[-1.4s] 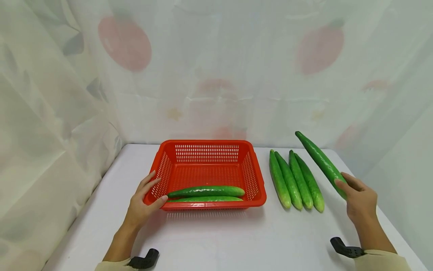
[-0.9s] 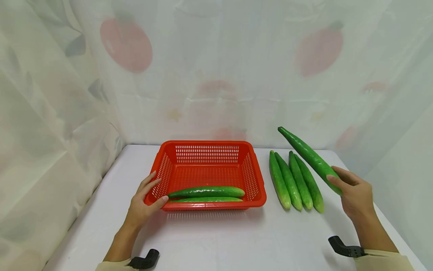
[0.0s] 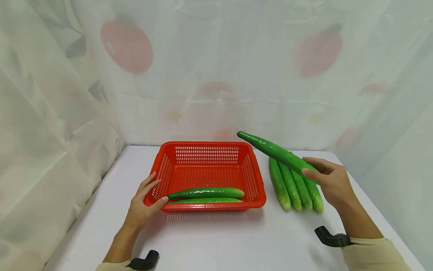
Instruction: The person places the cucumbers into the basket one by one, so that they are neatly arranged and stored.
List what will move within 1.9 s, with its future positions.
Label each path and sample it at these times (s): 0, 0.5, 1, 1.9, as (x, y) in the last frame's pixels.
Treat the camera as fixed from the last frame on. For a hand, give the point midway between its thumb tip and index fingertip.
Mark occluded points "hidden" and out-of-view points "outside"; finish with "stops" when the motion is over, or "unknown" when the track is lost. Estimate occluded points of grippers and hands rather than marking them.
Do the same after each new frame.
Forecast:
green cucumber: (279, 154) (261, 152) (235, 156) (213, 168)
right hand: (299, 165) (281, 161) (254, 162) (228, 169)

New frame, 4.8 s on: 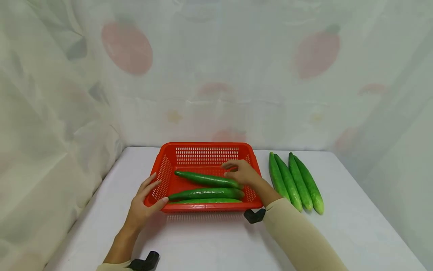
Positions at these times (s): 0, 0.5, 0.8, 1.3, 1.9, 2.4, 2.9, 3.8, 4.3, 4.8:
right hand: (218, 172) (228, 166) (241, 163) (267, 159) (298, 162) (318, 164) (321, 172) (313, 185) (314, 188) (322, 188)

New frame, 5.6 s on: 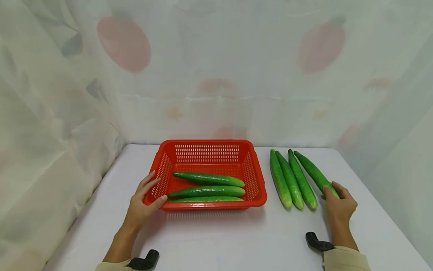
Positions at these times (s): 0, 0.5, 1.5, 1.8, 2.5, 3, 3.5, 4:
green cucumber: (317, 175) (316, 171) (305, 163) (298, 159) (276, 155) (260, 156) (240, 156) (230, 156)
right hand: (326, 185) (327, 182) (322, 174) (318, 170) (299, 161) (278, 158) (258, 155) (246, 152)

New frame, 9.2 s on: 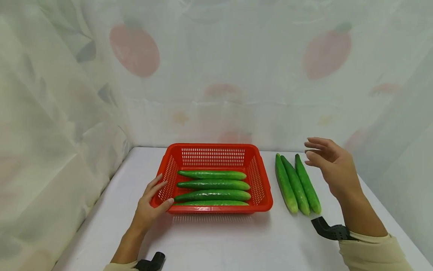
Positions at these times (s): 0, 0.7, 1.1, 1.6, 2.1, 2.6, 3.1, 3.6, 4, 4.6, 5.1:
right hand: (304, 146) (320, 157) (324, 163) (323, 173) (320, 180) (316, 185) (311, 191) (312, 194) (312, 195) (321, 193) (324, 192)

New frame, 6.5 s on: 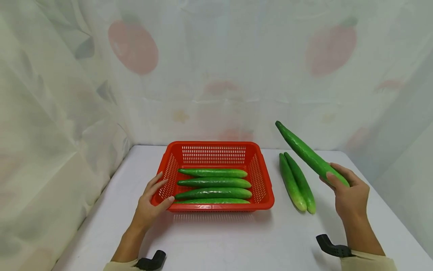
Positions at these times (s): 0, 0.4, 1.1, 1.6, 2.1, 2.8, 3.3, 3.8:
green cucumber: (311, 157) (301, 153) (279, 144) (263, 144) (249, 139) (229, 139) (221, 144) (217, 151)
right hand: (325, 169) (316, 162) (296, 151) (283, 147) (268, 140) (246, 137) (236, 141) (228, 145)

